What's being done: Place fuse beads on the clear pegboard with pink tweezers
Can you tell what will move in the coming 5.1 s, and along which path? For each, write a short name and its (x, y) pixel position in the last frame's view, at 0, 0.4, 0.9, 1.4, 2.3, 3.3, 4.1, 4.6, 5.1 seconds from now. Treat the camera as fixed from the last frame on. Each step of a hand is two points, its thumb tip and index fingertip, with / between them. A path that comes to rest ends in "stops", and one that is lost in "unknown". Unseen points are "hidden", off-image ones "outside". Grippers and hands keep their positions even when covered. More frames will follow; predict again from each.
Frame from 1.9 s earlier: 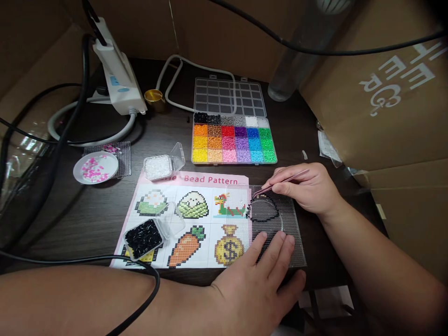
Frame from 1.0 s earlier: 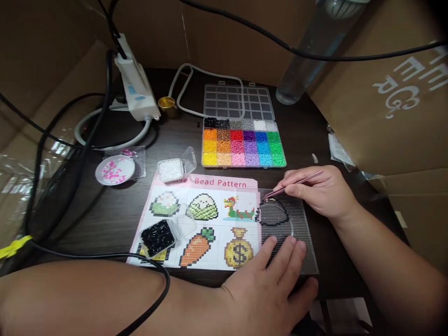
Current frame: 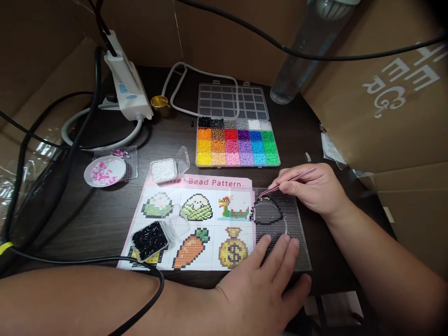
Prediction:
pink tweezers: (285, 183) (285, 185) (285, 186) (284, 186) (285, 186) (284, 186) (286, 180) (289, 178) (293, 172)
right hand: (275, 186)/(272, 186) (277, 192)/(274, 191) (274, 194)/(272, 191) (276, 192)/(274, 191) (276, 194)/(272, 191) (276, 193)/(273, 191) (279, 187)/(277, 184) (281, 181)/(277, 178) (288, 171)/(282, 167)

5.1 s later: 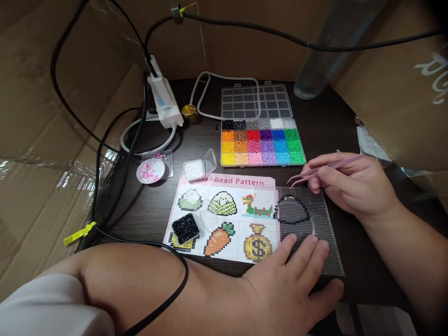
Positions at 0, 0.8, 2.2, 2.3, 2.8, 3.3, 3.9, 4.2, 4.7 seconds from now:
pink tweezers: (321, 170) hidden (309, 180) stops

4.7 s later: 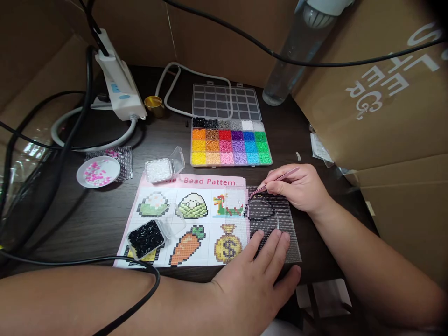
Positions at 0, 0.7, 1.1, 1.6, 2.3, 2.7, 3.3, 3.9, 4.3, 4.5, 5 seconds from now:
small clear box of black beads: (146, 238) (146, 238) (146, 238) (146, 238) (146, 238) (146, 238) (146, 238) (146, 238) (126, 236) (123, 231) (122, 229)
left hand: (282, 295)/(298, 270) (285, 294)/(298, 270) (286, 295)/(299, 270) (287, 300)/(300, 271) (288, 297)/(300, 271) (291, 297)/(300, 271) (305, 335)/(310, 280) (219, 313)/(216, 260) (203, 285)/(205, 249) (200, 274)/(204, 242) (269, 317)/(258, 251)

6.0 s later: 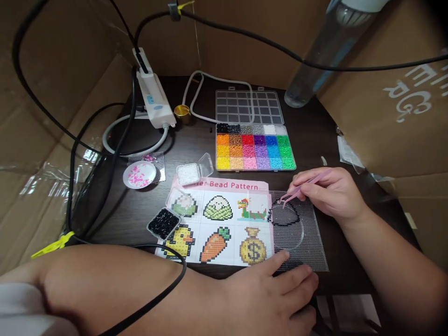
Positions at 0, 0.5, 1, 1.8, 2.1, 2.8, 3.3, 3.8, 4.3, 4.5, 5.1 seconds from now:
pink tweezers: (305, 186) (307, 190) (356, 171) (319, 199) (313, 206) (314, 207) (313, 204) (315, 205) (311, 206) stops
left hand: (302, 326)/(316, 311) (296, 322)/(300, 312) (292, 322)/(299, 310) (289, 312)/(302, 297) (288, 314)/(303, 296) stops
right hand: (300, 188)/(293, 185) (300, 189)/(296, 190) (363, 168)/(350, 167) (309, 201)/(305, 195) (299, 206)/(294, 203) (296, 208)/(291, 205) (302, 204)/(297, 203) (300, 204)/(294, 202) (295, 206)/(290, 204) stops

